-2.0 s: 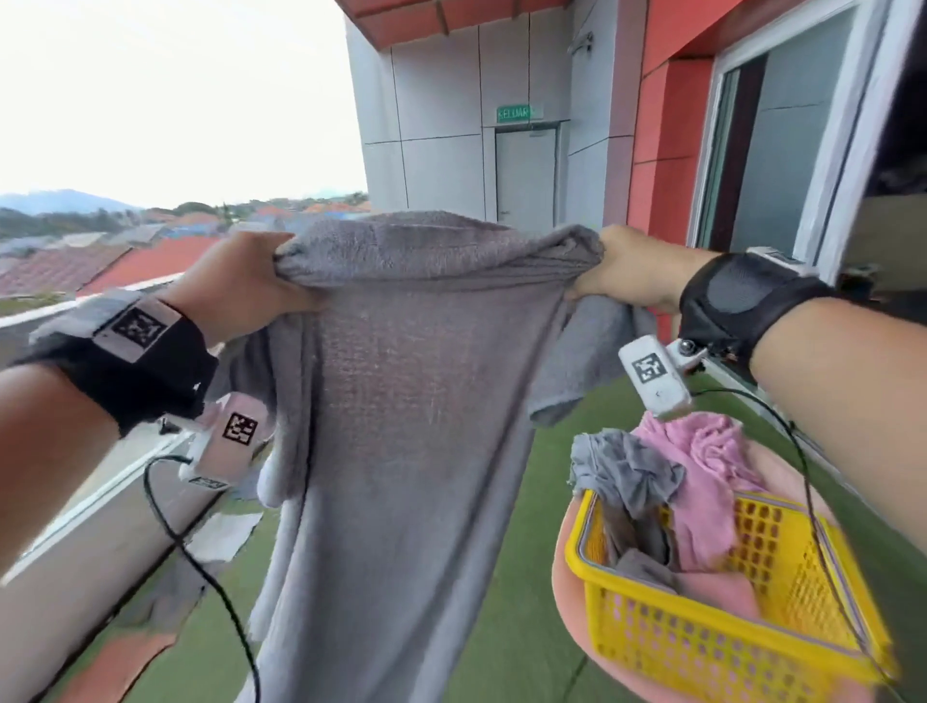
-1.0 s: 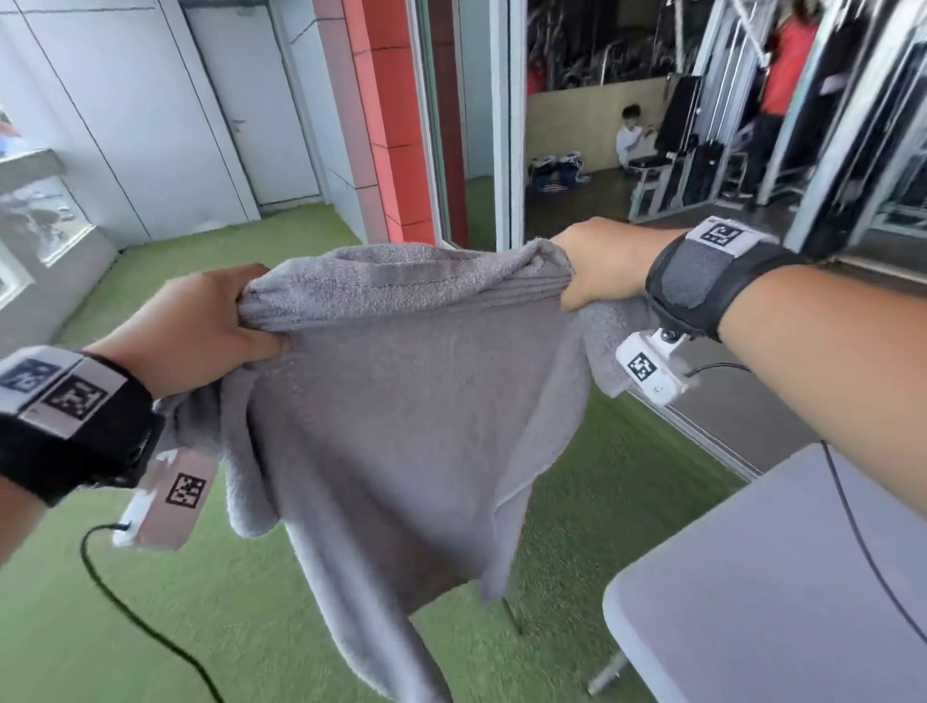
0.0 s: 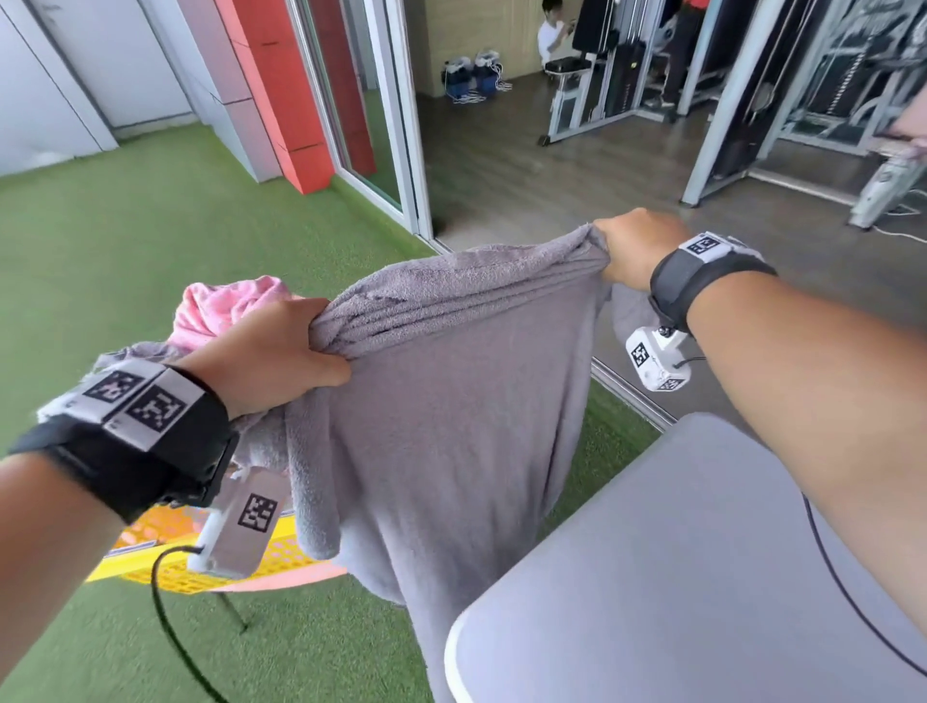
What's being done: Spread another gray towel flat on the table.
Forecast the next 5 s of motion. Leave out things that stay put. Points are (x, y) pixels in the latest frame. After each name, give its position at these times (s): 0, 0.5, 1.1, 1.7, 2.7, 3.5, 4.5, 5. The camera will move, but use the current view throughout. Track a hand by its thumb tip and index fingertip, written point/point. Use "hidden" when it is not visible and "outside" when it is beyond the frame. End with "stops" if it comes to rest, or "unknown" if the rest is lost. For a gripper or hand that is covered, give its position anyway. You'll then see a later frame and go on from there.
large gray towel: (456, 420) (508, 395) (599, 413) (698, 492) (781, 603) outside outside outside
left hand: (350, 372)/(338, 347) (483, 366)/(477, 345) (663, 545)/(632, 504) outside unknown
right hand: (615, 266)/(616, 257) (726, 270)/(723, 263) (876, 365)/(877, 356) outside unknown

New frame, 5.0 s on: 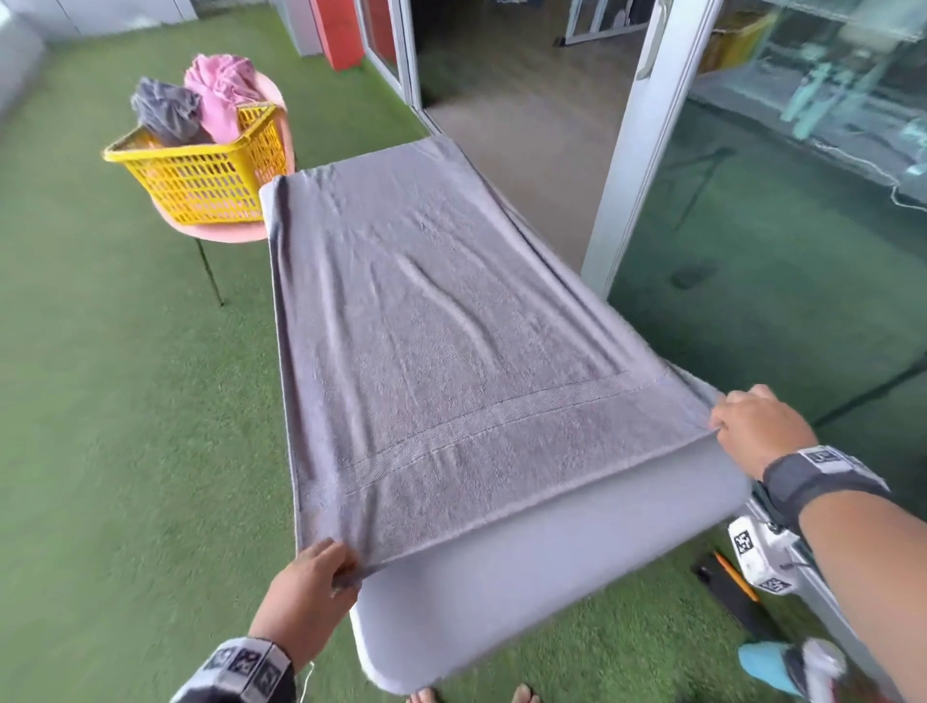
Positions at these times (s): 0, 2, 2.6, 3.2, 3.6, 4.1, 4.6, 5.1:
large gray towel: (435, 326) (467, 320) (467, 320) (467, 320) (433, 284) (388, 243) (386, 240) (454, 290)

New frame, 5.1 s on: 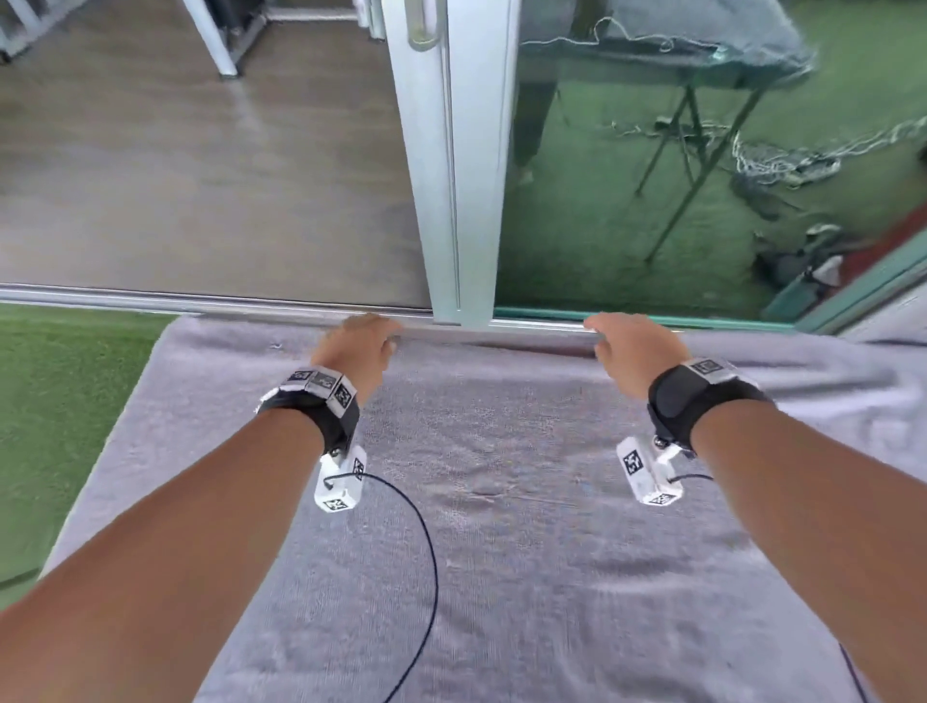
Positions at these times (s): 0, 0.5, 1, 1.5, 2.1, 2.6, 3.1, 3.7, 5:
large gray towel: (536, 500) (522, 498) (516, 490) (490, 468) (521, 488) stops
left hand: (388, 343)/(399, 330) (432, 368)/(412, 357) (390, 320)/(388, 317) (249, 279)/(253, 288) (258, 324)/(239, 312) (253, 338)/(232, 309) (258, 543)/(270, 538) unknown
right hand: (604, 345)/(587, 326) (588, 327)/(602, 322) (593, 311)/(619, 309) (598, 309)/(618, 315) (593, 361)/(594, 348) (589, 369)/(590, 342) (714, 686)/(697, 684) unknown

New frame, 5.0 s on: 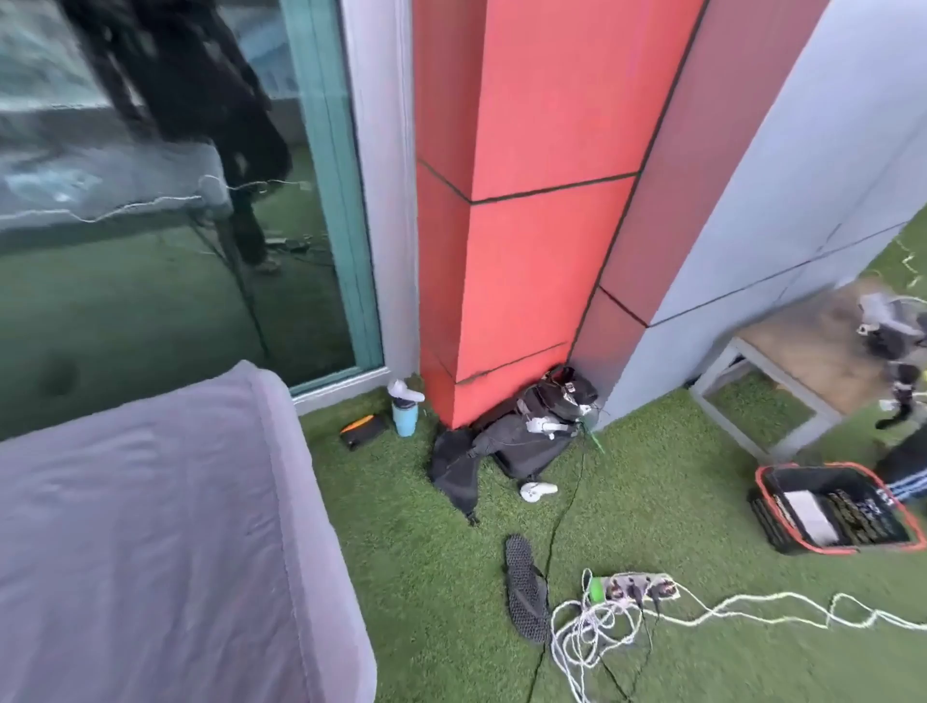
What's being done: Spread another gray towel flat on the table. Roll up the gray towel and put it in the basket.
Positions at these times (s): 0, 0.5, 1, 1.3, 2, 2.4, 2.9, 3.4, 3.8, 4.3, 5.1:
large gray towel: (159, 558) (159, 558) (159, 558) outside outside outside outside outside outside outside outside

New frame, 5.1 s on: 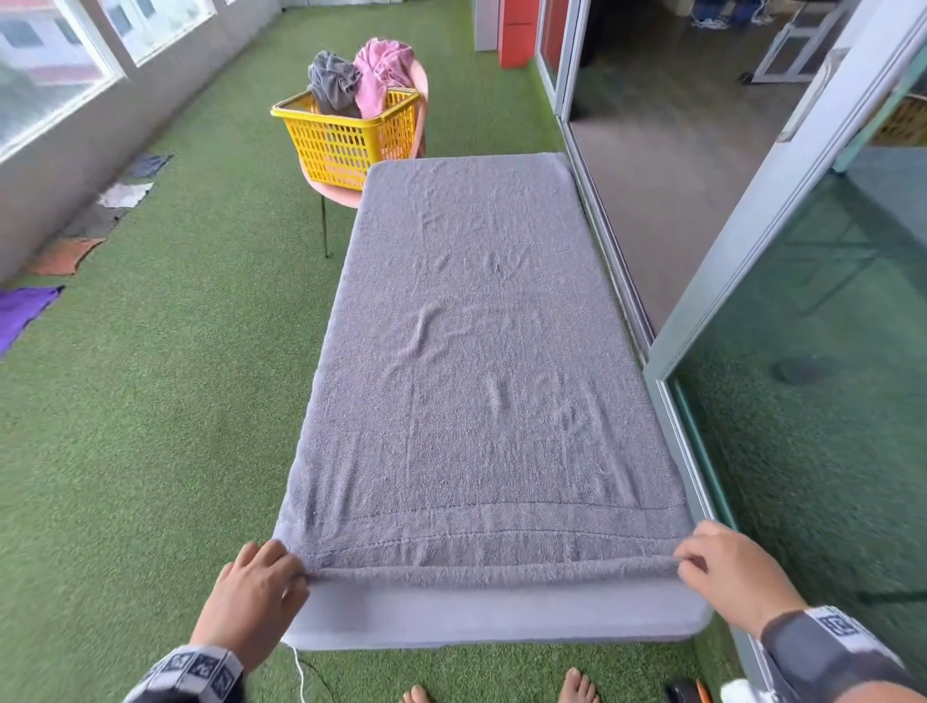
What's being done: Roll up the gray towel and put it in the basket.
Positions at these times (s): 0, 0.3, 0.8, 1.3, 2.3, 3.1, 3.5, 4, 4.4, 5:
left hand: (306, 589)/(300, 591) (306, 576)/(310, 555) (309, 587)/(312, 578) (313, 573)/(307, 563) (320, 556)/(305, 569) (314, 588)/(304, 595) (313, 577)/(322, 563) (317, 584)/(312, 591) (326, 577)/(321, 565) (314, 600)/(315, 589)
right hand: (678, 561)/(683, 580) (682, 554)/(675, 559) (671, 571)/(672, 578) (669, 541)/(669, 550) (663, 544)/(659, 551) (662, 557)/(655, 568) (668, 552)/(653, 551) (653, 562)/(662, 583) (662, 552)/(664, 557) (652, 571)/(654, 579)

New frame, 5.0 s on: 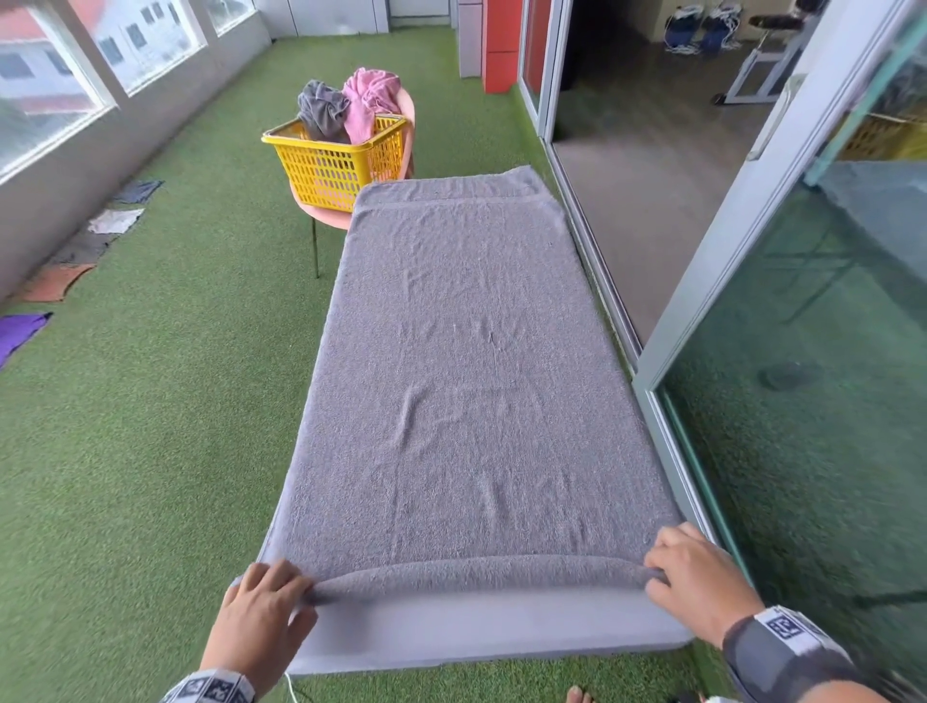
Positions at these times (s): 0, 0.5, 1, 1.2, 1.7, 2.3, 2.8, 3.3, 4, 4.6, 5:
large gray towel: (463, 371) (462, 372) (465, 375) (462, 383) (463, 381) (464, 389) (464, 384) (466, 401) stops
left hand: (310, 619)/(311, 609) (315, 595)/(309, 599) (313, 624)/(317, 608) (309, 628)/(305, 628) (315, 590)/(316, 584) (318, 610)/(303, 625) (308, 594)/(318, 583) (309, 634)/(306, 631) (315, 635)/(321, 605) (321, 597)/(315, 583) (319, 628)/(328, 584)
right hand: (645, 577)/(647, 585) (654, 562)/(642, 563) (644, 573)/(636, 580) (648, 577)/(669, 602) (645, 569)/(631, 571) (639, 560)/(651, 581) (649, 571)/(631, 558) (639, 574)/(648, 593) (643, 586)/(632, 577) (652, 559)/(651, 566) (650, 583)/(629, 558)

